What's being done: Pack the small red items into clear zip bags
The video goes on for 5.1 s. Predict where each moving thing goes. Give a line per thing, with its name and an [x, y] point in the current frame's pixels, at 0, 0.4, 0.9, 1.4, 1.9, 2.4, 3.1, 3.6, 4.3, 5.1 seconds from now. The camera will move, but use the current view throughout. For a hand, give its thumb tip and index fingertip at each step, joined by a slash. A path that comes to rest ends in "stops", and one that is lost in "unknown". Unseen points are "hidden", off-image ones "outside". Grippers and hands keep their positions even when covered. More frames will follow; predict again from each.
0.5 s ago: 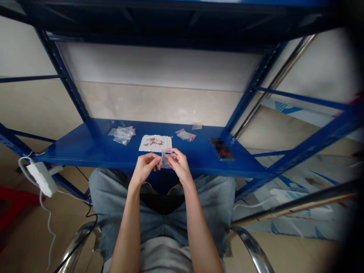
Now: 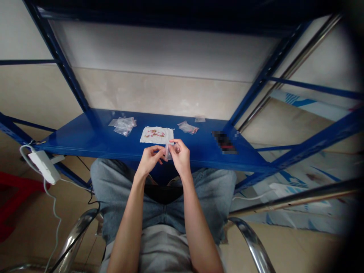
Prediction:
clear zip bag: [167, 152] [170, 151] [171, 151] [167, 147] [166, 148] [169, 149] [178, 150] [173, 148] [163, 122] [158, 123]
left hand: [166, 149]/[167, 151] [167, 147]/[167, 149] [170, 150]/[169, 151] [168, 145]/[167, 145] [167, 143]/[167, 147] [168, 147]/[168, 150] [174, 155]/[175, 157] [167, 148]/[166, 142] [157, 126]/[157, 126] [152, 121]/[155, 123]
right hand: [170, 145]/[170, 143] [175, 144]/[174, 141] [174, 144]/[174, 140] [169, 144]/[166, 143] [167, 146]/[164, 146] [169, 147]/[167, 149] [181, 148]/[176, 144] [178, 144]/[179, 144] [189, 141]/[189, 138] [188, 142]/[186, 141]

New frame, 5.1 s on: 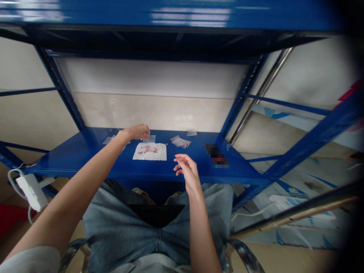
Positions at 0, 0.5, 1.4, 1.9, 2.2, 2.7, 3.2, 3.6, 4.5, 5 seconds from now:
clear zip bag: [149, 140] [149, 140] [117, 143] stops
clear zip bag: hidden [180, 142] [176, 144] [176, 140] [175, 138] [155, 170] [152, 169] [154, 170] [156, 168] [158, 166]
left hand: [144, 138]/[146, 140] [144, 138]/[146, 140] [111, 139]/[109, 136] [145, 146]/[150, 143] [149, 146]/[152, 148] [154, 165]/[154, 168] [152, 164]/[151, 168] [156, 164]/[157, 168] [158, 169]/[157, 174] [155, 168]/[154, 172]
right hand: [177, 158]/[176, 156] [177, 159]/[176, 157] [180, 144]/[180, 142] [182, 140]/[181, 140] [178, 136]/[177, 136] [158, 164]/[157, 165] [154, 164]/[153, 160] [155, 164]/[154, 163] [157, 167]/[155, 170] [161, 165]/[159, 165]

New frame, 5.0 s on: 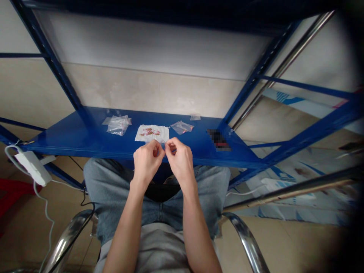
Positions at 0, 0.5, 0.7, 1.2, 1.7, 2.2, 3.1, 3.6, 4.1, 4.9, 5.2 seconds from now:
clear zip bag: [163, 146] [166, 149] [169, 149] [170, 146] [169, 146] [158, 129] [155, 120] [155, 119] [155, 116] [113, 128] [112, 130]
small red item: hidden hidden hidden hidden hidden hidden hidden hidden hidden [165, 117] [156, 126]
left hand: [160, 148]/[160, 153] [167, 154]/[166, 159] [166, 155]/[164, 160] [159, 143]/[160, 140] [162, 149]/[162, 148] [152, 130]/[151, 131] [150, 121]/[151, 124] [152, 119]/[154, 120] [149, 116]/[152, 117] [117, 118]/[115, 119] [114, 123]/[114, 116]
right hand: [167, 146]/[165, 146] [172, 151]/[166, 143] [172, 150]/[168, 146] [174, 146]/[173, 143] [172, 150]/[178, 130] [188, 140]/[191, 129] [189, 139]/[187, 133] [188, 138]/[187, 133] [171, 116]/[169, 111] [166, 117]/[164, 119] [158, 127]/[157, 128]

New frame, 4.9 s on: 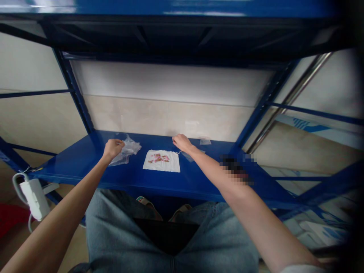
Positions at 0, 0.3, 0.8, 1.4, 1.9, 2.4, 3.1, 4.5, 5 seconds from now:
clear zip bag: [121, 155] [119, 159] [113, 163] stops
clear zip bag: [195, 156] [195, 156] [195, 156] [193, 156] [186, 179] [175, 202] [174, 203] [178, 208] [180, 200]
small red item: [173, 142] [164, 152] [166, 155] hidden hidden hidden hidden hidden hidden
left hand: [125, 144]/[124, 144] [123, 150]/[123, 142] [141, 156]/[143, 149] [167, 158]/[170, 155] [159, 169]/[164, 170] [166, 187]/[166, 190] [162, 188]/[161, 190] [172, 186]/[172, 187] [173, 188]/[172, 191]
right hand: [174, 142]/[172, 144] [166, 154]/[165, 155] [170, 156]/[166, 154] [196, 156]/[195, 156] [183, 167]/[179, 166] [180, 185]/[171, 186] [179, 185]/[173, 187] [173, 185]/[171, 186] [178, 182]/[175, 186]

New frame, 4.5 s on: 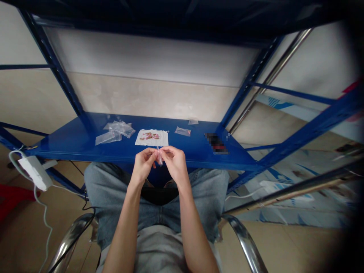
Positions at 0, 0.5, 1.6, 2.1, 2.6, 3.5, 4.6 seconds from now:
clear zip bag: [159, 155] [161, 153] [163, 154] [165, 155] [167, 151] [161, 153] [153, 129]
left hand: [159, 152]/[160, 154] [161, 154]/[160, 157] [160, 157]/[160, 159] [163, 157]/[163, 158] [159, 154]/[160, 153] [155, 157]/[154, 157] [144, 127]/[148, 130]
right hand: [160, 150]/[159, 152] [164, 150]/[162, 153] [167, 153]/[163, 151] [168, 152]/[166, 151] [172, 150]/[172, 148] [174, 149]/[174, 147] [181, 147]/[178, 145]

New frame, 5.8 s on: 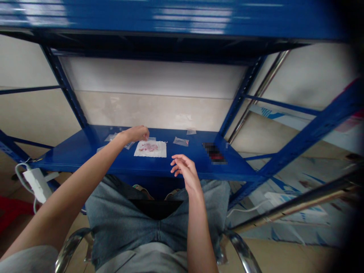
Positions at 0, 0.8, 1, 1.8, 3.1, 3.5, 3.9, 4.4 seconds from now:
clear zip bag: [150, 142] [142, 130] [136, 132] [116, 139] stops
clear zip bag: [181, 142] [181, 142] [181, 142] [169, 142] [153, 160] [158, 162] [158, 163] [161, 166]
left hand: [144, 139]/[146, 140] [135, 128]/[134, 129] unknown
right hand: [175, 158]/[173, 157] [178, 157]/[176, 155] [180, 143]/[182, 136] [173, 145]/[172, 146] [154, 161]/[154, 161] [159, 161]/[158, 166] [163, 165]/[164, 167] [159, 168]/[159, 163]

